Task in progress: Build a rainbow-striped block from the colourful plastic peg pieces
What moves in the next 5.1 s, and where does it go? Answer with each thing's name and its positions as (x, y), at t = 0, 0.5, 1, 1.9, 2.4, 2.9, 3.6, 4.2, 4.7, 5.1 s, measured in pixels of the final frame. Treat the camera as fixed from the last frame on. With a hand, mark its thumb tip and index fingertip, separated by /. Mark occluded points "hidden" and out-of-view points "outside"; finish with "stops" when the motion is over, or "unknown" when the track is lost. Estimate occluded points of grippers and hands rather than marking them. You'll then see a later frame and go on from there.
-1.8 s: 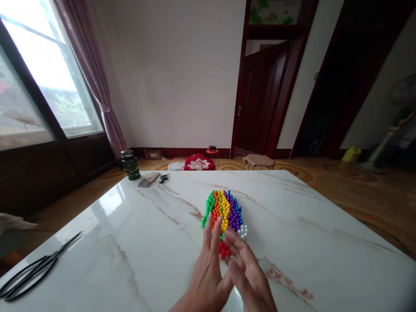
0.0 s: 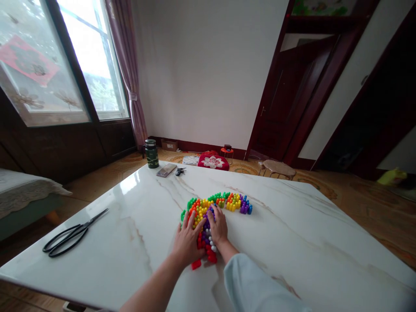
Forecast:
pile of colourful plastic peg pieces: (204, 218) (187, 216) (185, 220) (184, 216) (179, 218) stops
left hand: (200, 252)/(204, 219) (179, 246)/(187, 217) (214, 281)/(223, 253) (204, 282)/(208, 252) (204, 286)/(208, 253) (203, 283)/(205, 252) (225, 278)/(220, 244) (168, 206)/(164, 200) (144, 218)/(139, 219) (146, 218)/(139, 218)
right hand: (209, 211)/(211, 205) (191, 207)/(196, 201) (254, 196)/(253, 195) (199, 194)/(203, 190) (198, 200)/(200, 196) unknown

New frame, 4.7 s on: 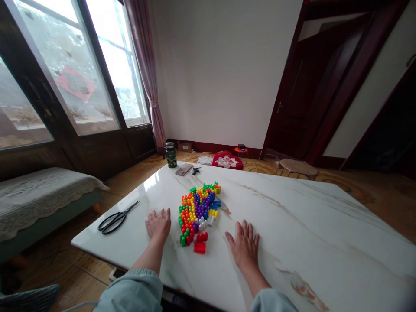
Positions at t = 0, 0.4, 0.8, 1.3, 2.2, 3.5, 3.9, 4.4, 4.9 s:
pile of colourful plastic peg pieces: (198, 211) (198, 211) (204, 210) (222, 219) (222, 213) (222, 220) stops
left hand: (168, 209)/(163, 210) (169, 209)/(163, 210) (201, 205)/(196, 201) (225, 201)/(227, 198) (221, 220)/(220, 205) (230, 200)/(229, 192) (232, 198)/(229, 197) (227, 185)/(223, 183) (220, 181)/(217, 185)
right hand: (228, 232)/(238, 223) (230, 233)/(238, 223) (211, 216)/(216, 209) (242, 217)/(241, 210) (243, 218)/(241, 213) (240, 218)/(238, 214) (239, 218)/(237, 214) stops

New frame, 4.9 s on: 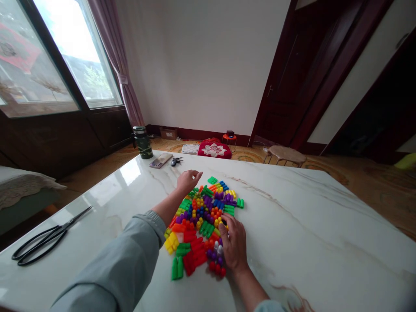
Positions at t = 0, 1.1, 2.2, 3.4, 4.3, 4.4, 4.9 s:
pile of colourful plastic peg pieces: (202, 224) (202, 232) (202, 231) (196, 227) (190, 232) stops
lime green peg piece: hidden hidden hidden hidden (200, 196) (200, 191) (207, 155)
left hand: (202, 176)/(199, 181) (202, 227)/(207, 209) (189, 275)/(192, 240) (188, 274)/(190, 241) (187, 270)/(188, 241) stops
right hand: (221, 225)/(220, 218) (217, 227)/(220, 219) (219, 227)/(222, 216) (204, 197)/(202, 191) (191, 192)/(199, 199) (191, 188)/(196, 193) (200, 154)/(204, 152)

